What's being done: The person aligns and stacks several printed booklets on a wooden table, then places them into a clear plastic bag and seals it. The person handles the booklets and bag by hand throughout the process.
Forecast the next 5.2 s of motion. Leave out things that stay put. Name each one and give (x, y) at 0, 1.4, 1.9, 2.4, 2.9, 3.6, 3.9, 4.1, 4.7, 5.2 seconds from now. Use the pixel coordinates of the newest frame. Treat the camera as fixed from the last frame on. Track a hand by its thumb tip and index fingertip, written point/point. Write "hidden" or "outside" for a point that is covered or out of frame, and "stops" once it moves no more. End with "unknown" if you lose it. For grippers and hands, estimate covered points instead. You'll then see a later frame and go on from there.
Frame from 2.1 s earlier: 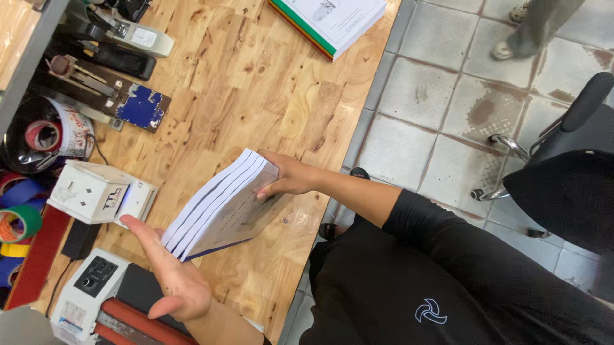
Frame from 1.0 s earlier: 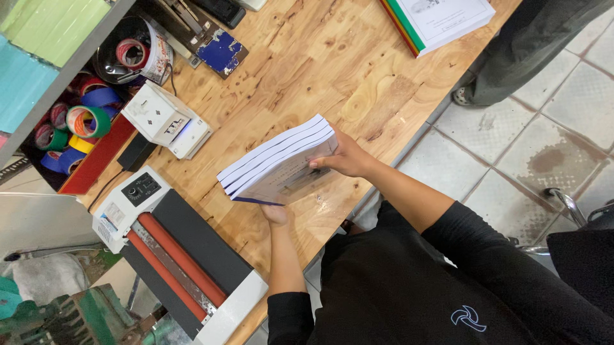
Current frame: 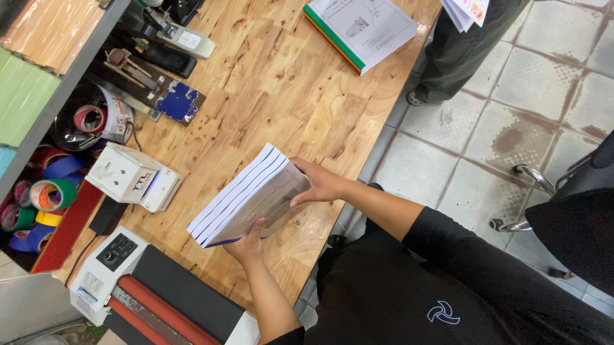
stack of blue-spined booklets: (249, 199) (257, 203) (261, 205) (264, 203) (262, 204) (257, 204) (258, 202) (262, 202) (269, 200) (295, 206)
left hand: (261, 217)/(231, 210) (266, 226)/(242, 219) (268, 228)/(238, 222) (269, 226)/(244, 220) (269, 225)/(244, 220) (269, 226)/(241, 220) (268, 223)/(242, 219) (270, 224)/(242, 219) (259, 210)/(249, 208) (263, 213)/(272, 214)
right hand: (294, 205)/(282, 163) (303, 15)/outside (322, 146)/(325, 127) (321, 183)/(297, 152) (316, 197)/(290, 168) (301, 199)/(290, 178) (301, 199)/(290, 180) (300, 210)/(294, 195) (293, 200)/(286, 180) (307, 201)/(306, 194)

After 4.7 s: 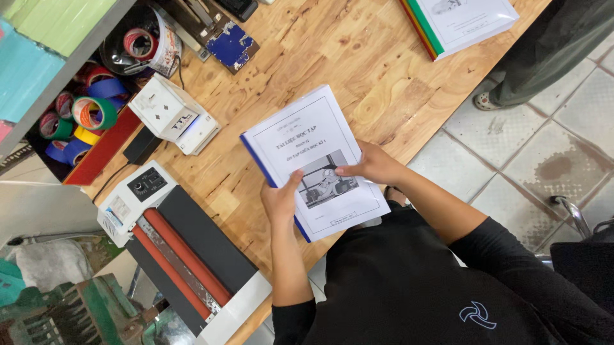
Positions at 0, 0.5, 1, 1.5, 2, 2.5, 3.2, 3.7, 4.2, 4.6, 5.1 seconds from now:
stack of blue-spined booklets: (313, 163) (333, 176) (335, 172) (336, 169) (344, 163) (360, 149) (361, 148) (359, 136) (363, 114) (363, 110) (359, 114)
left hand: (300, 170)/(288, 163) (299, 172)/(305, 175) (302, 171)/(306, 174) (302, 167)/(306, 167) (313, 161)/(311, 162) (327, 149)/(327, 152) (316, 151)/(322, 155) (344, 151)/(331, 152) (352, 150)/(337, 142) (364, 144)/(335, 136) (360, 145)/(340, 142)
right hand: (339, 172)/(336, 148) (349, 175)/(348, 167) (351, 171)/(351, 166) (353, 169)/(351, 160) (363, 162)/(364, 151) (379, 143)/(374, 136) (382, 141)/(378, 135) (382, 132)/(375, 123) (382, 122)/(375, 110) (387, 125)/(375, 103) (382, 126)/(374, 115)

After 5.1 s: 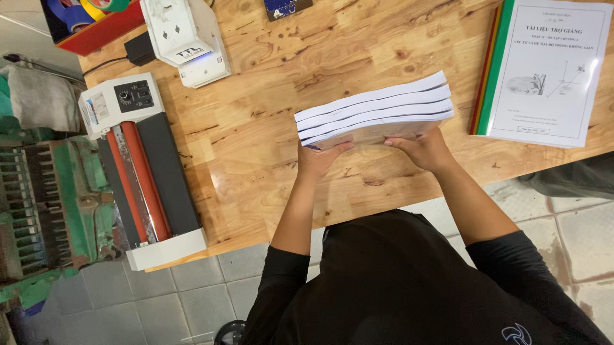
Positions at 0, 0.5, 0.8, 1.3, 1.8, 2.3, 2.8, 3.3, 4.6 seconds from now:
stack of blue-spined booklets: (376, 115) (374, 118) (380, 127) (400, 140) stops
left hand: (352, 145)/(340, 128) (356, 145)/(345, 129) (364, 140)/(359, 119) (386, 139)/(384, 129) (389, 138)/(384, 130) stops
right hand: (389, 141)/(391, 125) (391, 143)/(393, 127) (400, 153)/(410, 132) (412, 157)/(423, 156) (425, 147)/(419, 158) (427, 145)/(421, 161) (427, 145)/(423, 160) stops

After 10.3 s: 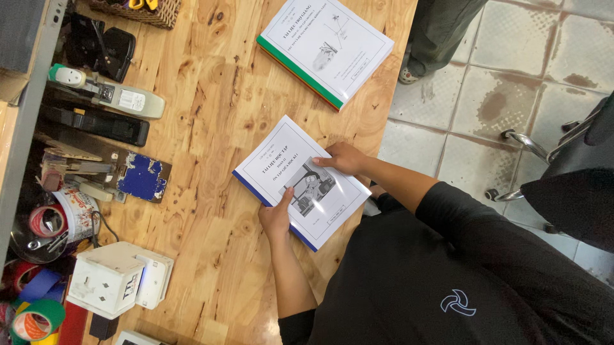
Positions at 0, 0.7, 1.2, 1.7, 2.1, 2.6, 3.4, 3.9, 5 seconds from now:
stack of blue-spined booklets: (301, 182) (302, 184) (303, 184) (302, 184) (303, 183) (304, 182) (313, 182) (319, 176) (287, 59)
left hand: (291, 188)/(282, 187) (291, 188)/(284, 188) (292, 189)/(284, 189) (292, 190)/(285, 188) (292, 189)/(285, 187) (293, 190)/(284, 187) (296, 192)/(293, 191) (301, 193)/(298, 190) (272, 69)/(266, 83)
right hand: (314, 161)/(323, 164) (315, 162)/(323, 164) (314, 162)/(327, 168) (315, 164)/(329, 169) (316, 164)/(330, 169) (317, 164)/(329, 169) (329, 175)/(330, 169) (335, 168)/(336, 160) (300, 45)/(304, 45)

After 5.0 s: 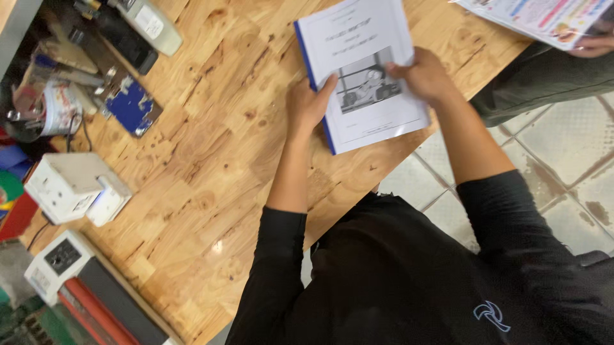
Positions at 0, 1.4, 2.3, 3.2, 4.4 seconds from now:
stack of blue-spined booklets: (362, 72) (308, 189) (299, 231) (283, 240) (270, 242)
left hand: (335, 79)/(322, 81) (267, 196)/(271, 172) (256, 235)/(258, 205) (251, 224)/(268, 203) (248, 270)/(218, 248)
right hand: (387, 68)/(394, 63) (345, 208)/(353, 177) (338, 236)/(331, 224) (281, 297)/(312, 253) (302, 261)/(294, 214)

